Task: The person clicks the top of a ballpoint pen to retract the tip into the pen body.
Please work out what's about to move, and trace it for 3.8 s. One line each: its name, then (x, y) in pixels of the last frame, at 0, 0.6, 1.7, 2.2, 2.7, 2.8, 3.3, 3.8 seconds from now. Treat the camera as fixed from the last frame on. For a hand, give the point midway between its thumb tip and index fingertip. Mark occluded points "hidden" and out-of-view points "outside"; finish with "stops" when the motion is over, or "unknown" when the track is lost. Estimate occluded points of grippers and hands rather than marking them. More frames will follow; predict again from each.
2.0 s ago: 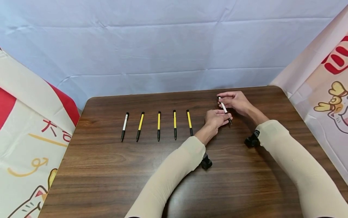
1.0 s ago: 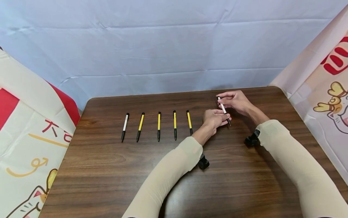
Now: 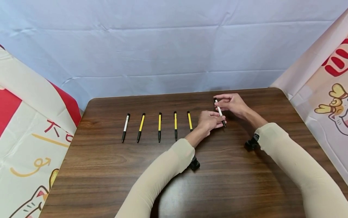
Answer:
white ballpoint pen with black grip: (220, 113) (214, 117) (209, 122) (208, 123) stops
left hand: (229, 116) (222, 121) (215, 128) (215, 129) (214, 130) stops
right hand: (219, 101) (213, 104) (209, 110) (210, 111) stops

